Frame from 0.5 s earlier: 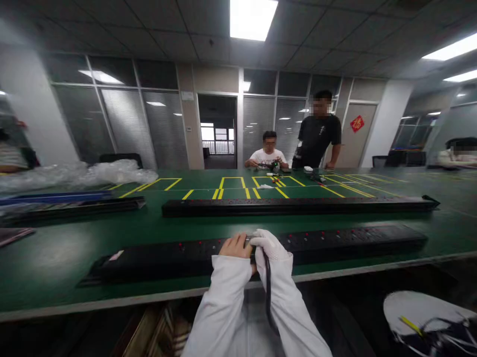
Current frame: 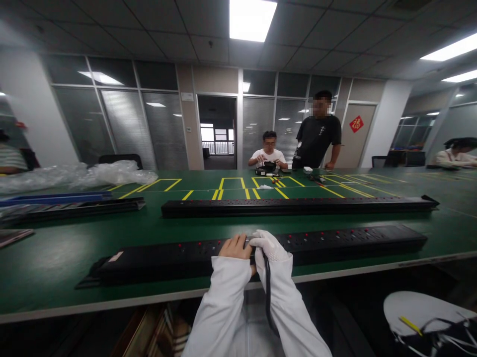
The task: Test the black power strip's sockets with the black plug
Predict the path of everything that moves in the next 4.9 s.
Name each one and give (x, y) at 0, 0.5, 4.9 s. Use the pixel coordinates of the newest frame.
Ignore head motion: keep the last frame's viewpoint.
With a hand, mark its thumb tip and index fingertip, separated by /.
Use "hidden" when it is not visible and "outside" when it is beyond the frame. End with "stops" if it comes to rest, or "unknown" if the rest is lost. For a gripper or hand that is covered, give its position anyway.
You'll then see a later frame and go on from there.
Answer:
right hand: (256, 244)/(252, 240) (253, 246)/(253, 237) (258, 243)/(260, 228)

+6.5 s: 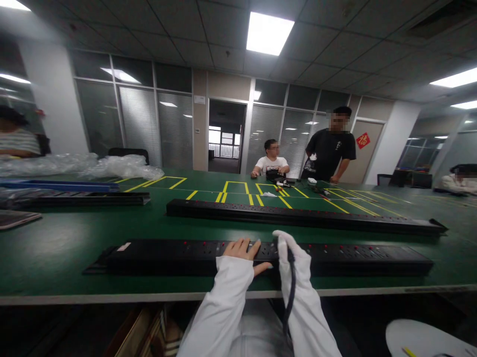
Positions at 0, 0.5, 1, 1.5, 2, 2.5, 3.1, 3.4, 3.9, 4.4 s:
black plug with cable: (285, 246) (287, 241) (283, 247) (282, 247) (259, 249) (259, 249) (260, 249) (260, 248) (259, 247) (259, 251)
long black power strip with red lights: (267, 256) (267, 256) (267, 256) (266, 256) (243, 260) stops
left hand: (266, 261)/(259, 239) (267, 262)/(258, 238) (288, 267)/(273, 234) (276, 266)/(271, 238) (251, 263)/(251, 241) (253, 264)/(251, 243) (253, 264)/(253, 236) (252, 262)/(253, 236) (253, 262)/(252, 243) (253, 262)/(253, 242)
right hand: (274, 235)/(275, 235) (282, 237)/(282, 232) (278, 241)/(278, 239) (279, 239)/(280, 240) (254, 248)/(261, 240) (254, 246)/(260, 240) (255, 243)/(256, 240) stops

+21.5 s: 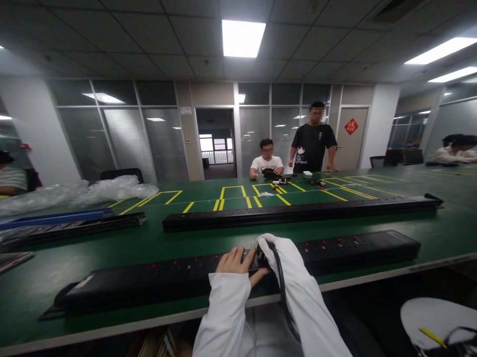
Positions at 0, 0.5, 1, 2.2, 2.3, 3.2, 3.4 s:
black plug with cable: (265, 252) (282, 249) (281, 252) (282, 254) (282, 254) (265, 259) (263, 257)
long black power strip with red lights: (243, 269) (243, 269) (243, 269) (243, 269) (243, 269) (228, 274) (226, 274)
left hand: (261, 267)/(254, 249) (262, 269)/(254, 248) (262, 269)/(254, 248) (277, 273)/(272, 244) (274, 275)/(271, 245) (258, 274)/(256, 252) (257, 274)/(255, 251)
right hand: (261, 243)/(264, 239) (280, 243)/(280, 238) (276, 247)/(277, 242) (277, 251)/(275, 245) (277, 249)/(275, 244) (259, 251)/(258, 249) (259, 253)/(258, 249)

